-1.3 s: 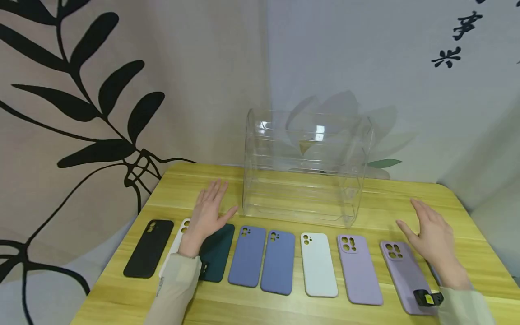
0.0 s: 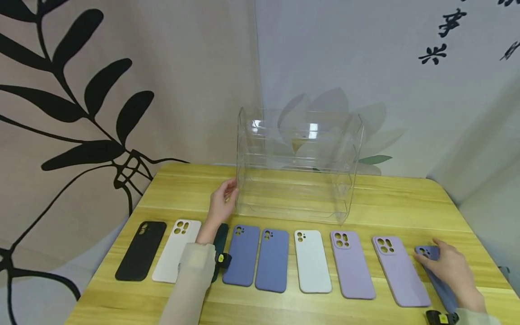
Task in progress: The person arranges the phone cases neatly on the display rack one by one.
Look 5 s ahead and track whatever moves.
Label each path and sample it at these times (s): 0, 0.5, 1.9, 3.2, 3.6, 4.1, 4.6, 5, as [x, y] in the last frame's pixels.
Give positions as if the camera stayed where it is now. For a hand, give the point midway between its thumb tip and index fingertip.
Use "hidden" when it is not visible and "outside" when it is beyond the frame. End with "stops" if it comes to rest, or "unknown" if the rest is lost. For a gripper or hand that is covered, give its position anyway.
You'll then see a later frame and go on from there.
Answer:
periwinkle blue phone case: [443, 278] [442, 276] [429, 252] [384, 210] [368, 199] [343, 187] [312, 175] [290, 161]
right hand: [420, 247] [423, 250] [413, 224] [370, 185] [353, 175] [328, 163] [300, 152] [281, 137]

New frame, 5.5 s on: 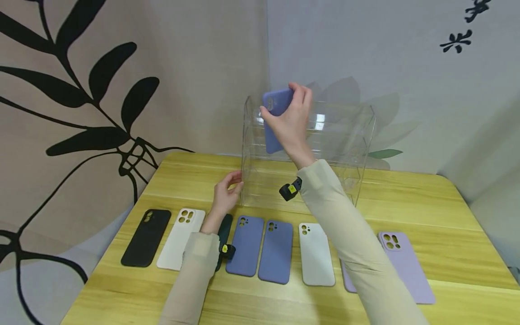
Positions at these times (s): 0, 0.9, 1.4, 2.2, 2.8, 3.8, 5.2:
periwinkle blue phone case: [278, 121] [262, 118] [261, 124] stops
right hand: [271, 97] [257, 94] [255, 101] [257, 102] [259, 102] [287, 134] [348, 208]

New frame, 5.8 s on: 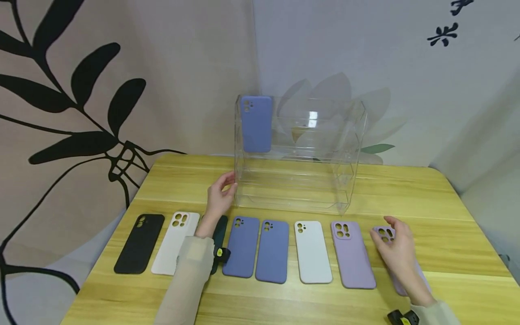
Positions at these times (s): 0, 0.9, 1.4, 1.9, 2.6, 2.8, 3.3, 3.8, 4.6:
lilac phone case: [401, 260] [400, 260] [400, 261] [399, 260] [395, 249] [393, 242] [391, 223] [383, 201] [342, 169]
right hand: [373, 225] [386, 238] [386, 239] [387, 239] [386, 227] [386, 219] [383, 200] [375, 181] [335, 151]

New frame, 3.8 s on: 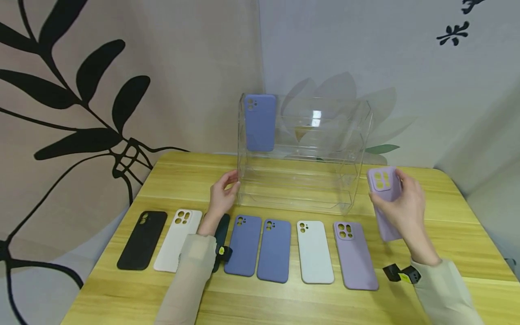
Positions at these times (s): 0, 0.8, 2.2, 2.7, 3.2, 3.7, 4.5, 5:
lilac phone case: [388, 203] [347, 169] [298, 112] [295, 117] [295, 122] stops
right hand: [380, 183] [340, 151] [297, 91] [295, 96] [293, 103] [292, 103] [294, 103] [294, 112]

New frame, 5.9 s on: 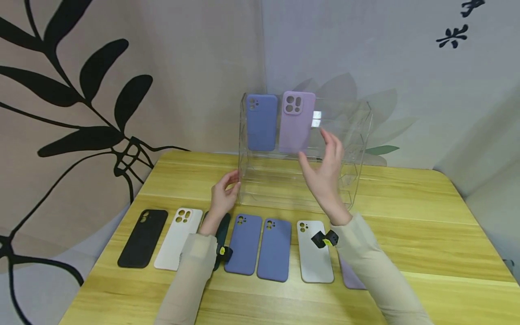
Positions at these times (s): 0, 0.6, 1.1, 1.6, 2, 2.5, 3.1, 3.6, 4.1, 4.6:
lilac phone case: [351, 269] [351, 269] [351, 269] [351, 269] [351, 269] [353, 253] [355, 257] [355, 254] [354, 240] [348, 214]
right hand: [306, 142] [325, 173] [338, 198] [344, 214] [345, 224] [342, 227] [341, 230] [341, 228] [341, 217] [338, 195]

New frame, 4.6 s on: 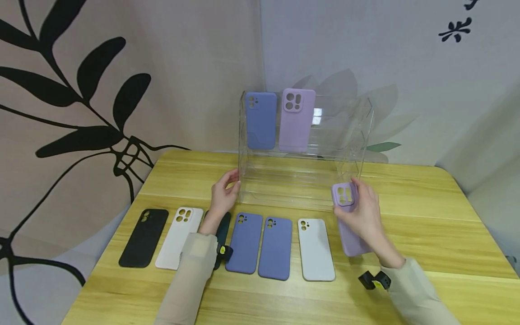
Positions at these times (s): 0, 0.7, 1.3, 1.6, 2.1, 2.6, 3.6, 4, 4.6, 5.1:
lilac phone case: [352, 219] [337, 174] [334, 140] [336, 125] [339, 109] [342, 114] [339, 123] stops
right hand: [339, 193] [330, 151] [330, 115] [333, 100] [338, 86] [341, 93] [336, 103] [336, 103] [334, 106] [330, 114]

